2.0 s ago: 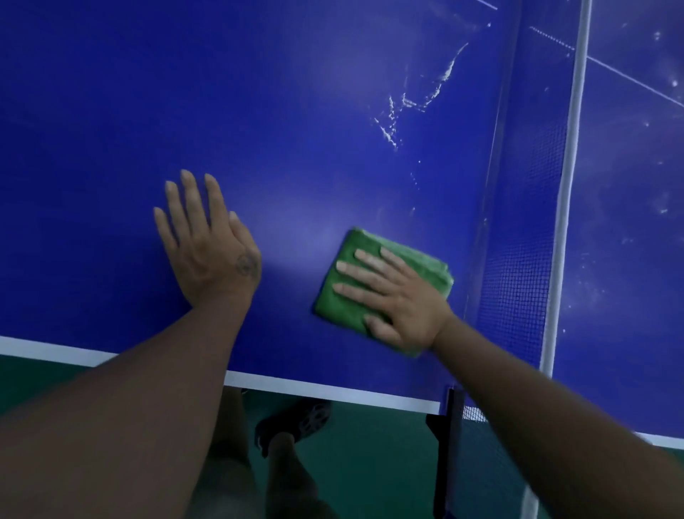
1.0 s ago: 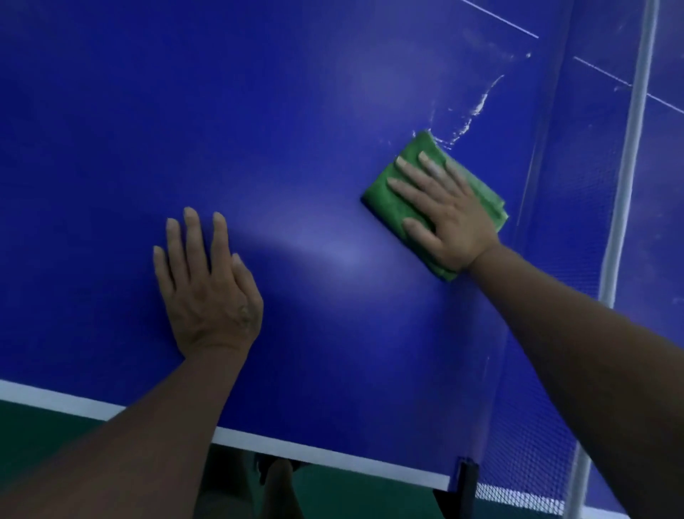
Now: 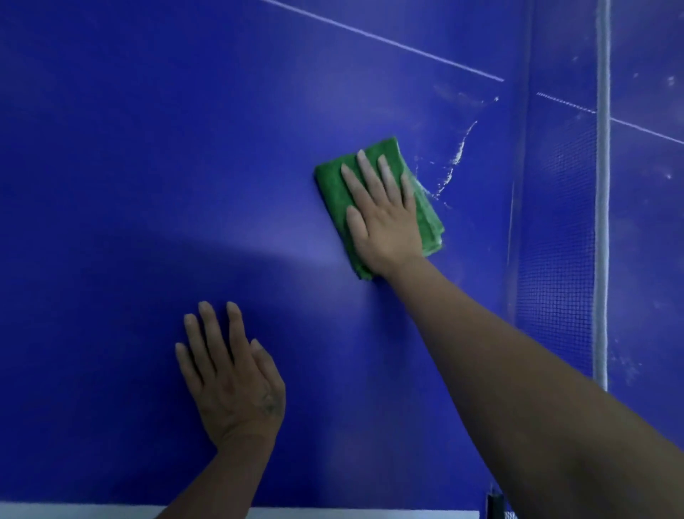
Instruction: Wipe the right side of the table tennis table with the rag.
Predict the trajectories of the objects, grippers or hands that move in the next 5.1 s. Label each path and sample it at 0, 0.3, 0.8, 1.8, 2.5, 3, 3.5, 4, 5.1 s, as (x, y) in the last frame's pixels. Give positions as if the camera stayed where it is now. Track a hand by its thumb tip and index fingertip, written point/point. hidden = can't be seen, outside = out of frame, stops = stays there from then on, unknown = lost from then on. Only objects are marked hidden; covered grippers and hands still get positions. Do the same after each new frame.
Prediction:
folded green rag: (378, 208) (371, 270) (352, 113) (460, 90) (441, 190) (442, 163) (394, 209) (459, 183) (378, 306)
left hand: (250, 346)/(219, 312) (263, 236)/(240, 201) (265, 142)/(257, 112) (269, 140)/(255, 117) (270, 140)/(255, 115) (268, 143)/(255, 116) (271, 145)/(260, 116) (269, 231)/(240, 194) (258, 250)/(230, 217)
right hand: (351, 209)/(348, 166) (357, 277)/(351, 232) (334, 97)/(362, 68) (438, 69)/(468, 57) (416, 203)/(432, 155) (415, 143)/(457, 131) (362, 218)/(390, 165) (428, 179)/(466, 145) (343, 334)/(362, 271)

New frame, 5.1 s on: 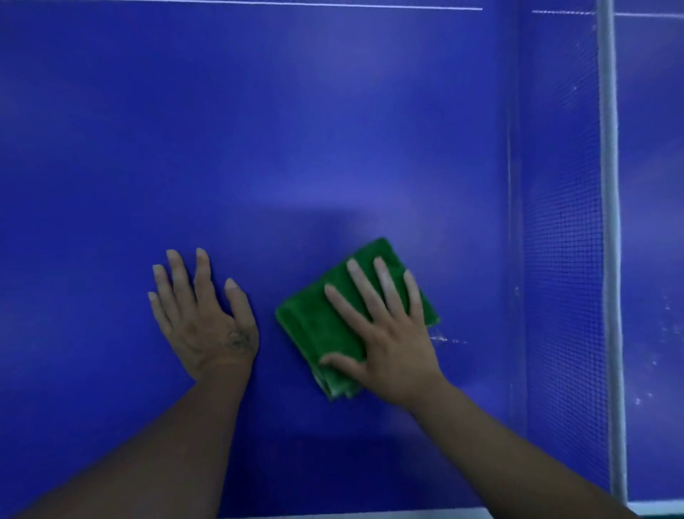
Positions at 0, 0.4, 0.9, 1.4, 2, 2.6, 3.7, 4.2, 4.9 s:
folded green rag: (358, 318) (409, 275) (436, 380) (423, 385) (340, 433) (390, 401) (395, 511) (458, 463) (398, 457)
left hand: (222, 282)/(188, 255) (223, 284)/(186, 256) (221, 294)/(186, 258) (244, 408)/(226, 364) (238, 411)/(227, 368) (252, 417)/(229, 371) (238, 411)/(223, 371) stops
right hand: (326, 352)/(335, 284) (381, 303)/(391, 238) (401, 374)/(459, 343) (390, 365)/(456, 354) (306, 442)/(338, 390) (359, 418)/(382, 357) outside/(389, 471) (426, 457)/(478, 421) (341, 430)/(409, 403)

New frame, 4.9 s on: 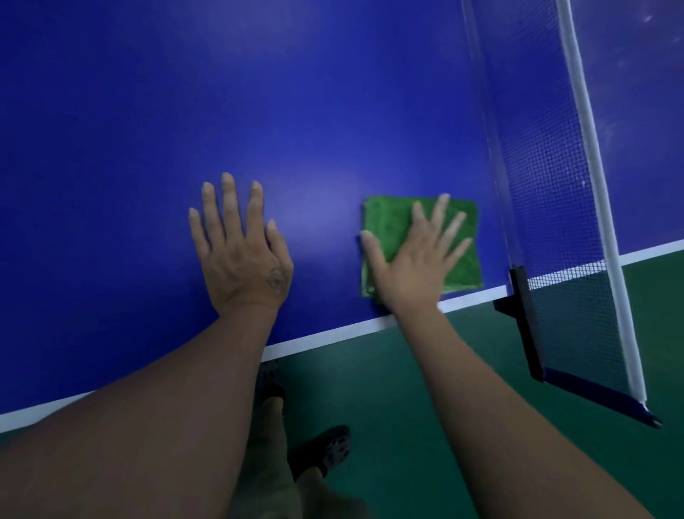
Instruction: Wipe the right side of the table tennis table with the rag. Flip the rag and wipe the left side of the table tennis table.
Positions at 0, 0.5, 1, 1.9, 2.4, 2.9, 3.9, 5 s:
folded green rag: (420, 246) (449, 264) (444, 293) (448, 413) outside outside outside outside
left hand: (265, 221)/(243, 181) (265, 220)/(242, 182) (266, 221)/(245, 182) (358, 345)/(349, 304) outside/(555, 480) outside outside outside
right hand: (367, 230)/(418, 207) (416, 240)/(454, 224) (408, 273)/(453, 253) (421, 422)/(431, 393) outside outside outside outside

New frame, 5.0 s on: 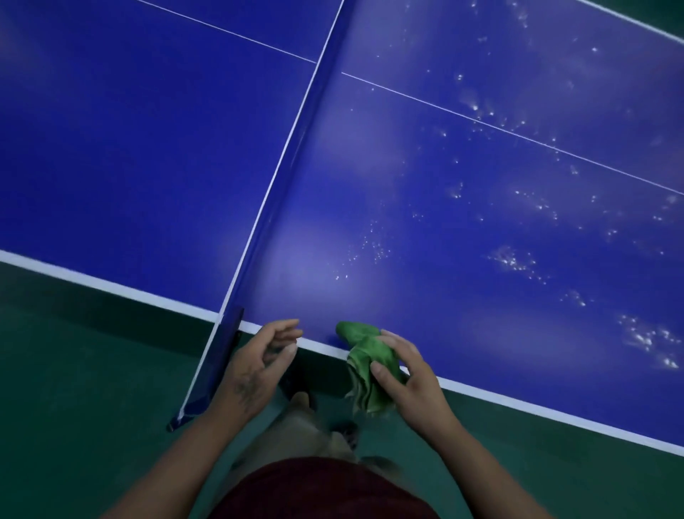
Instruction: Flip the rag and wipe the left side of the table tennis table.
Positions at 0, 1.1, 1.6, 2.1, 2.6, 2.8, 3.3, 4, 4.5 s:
folded green rag: (370, 366) (338, 305) (338, 312) (333, 314) (323, 217) (325, 226) (346, 199) (363, 153) (348, 128)
left hand: (289, 350)/(297, 327) (307, 297)/(296, 294) (308, 301)/(298, 287) (275, 303)/(257, 282) (276, 308)/(260, 286) (281, 300)/(262, 281) (306, 244)/(286, 224) (322, 178)/(306, 159) (321, 182)/(308, 161)
right hand: (370, 366)/(371, 341) (386, 275)/(356, 292) (376, 318)/(381, 311) (310, 330)/(306, 294) (299, 222)/(297, 194) (301, 227)/(308, 197) (324, 203)/(325, 175) (342, 150)/(349, 125) (324, 125)/(334, 101)

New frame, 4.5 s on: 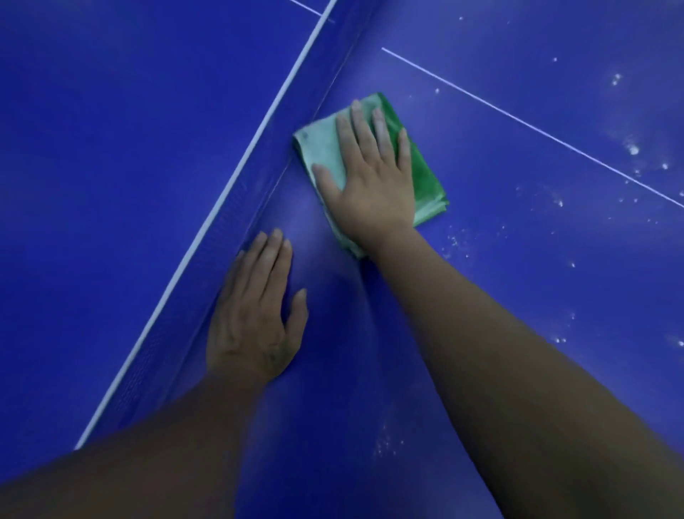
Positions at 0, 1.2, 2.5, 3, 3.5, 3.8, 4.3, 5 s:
folded green rag: (371, 173) (483, 164) (443, 234) (421, 271) (477, 248) (420, 377) (457, 318) (492, 367)
left hand: (296, 285)/(278, 238) (295, 286)/(277, 239) (293, 287)/(275, 240) (294, 285)/(275, 240) (293, 287)/(277, 243) (287, 297)/(277, 256) (274, 379)/(269, 332) (276, 384)/(269, 337)
right hand: (323, 164)/(352, 114) (471, 142)/(507, 116) (420, 224)/(452, 180) (401, 258)/(441, 224) (461, 232)/(509, 211) (392, 366)/(427, 322) (441, 304)/(490, 279) (470, 355)/(510, 319)

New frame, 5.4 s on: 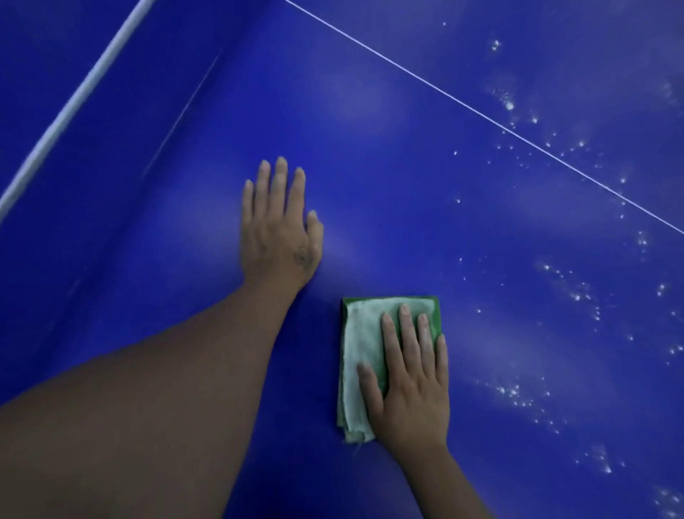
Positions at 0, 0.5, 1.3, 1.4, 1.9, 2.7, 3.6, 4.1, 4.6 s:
folded green rag: (390, 368) (375, 152) (431, 147) (429, 144) (445, 200) (401, 259) (403, 359) (380, 356) (461, 383)
right hand: (369, 360)/(396, 316) (359, 138)/(387, 109) (418, 131)/(451, 109) (412, 132)/(439, 103) (432, 182)/(466, 165) (382, 250)/(410, 218) (382, 361)/(396, 316) (357, 346)/(393, 311) (446, 377)/(470, 336)

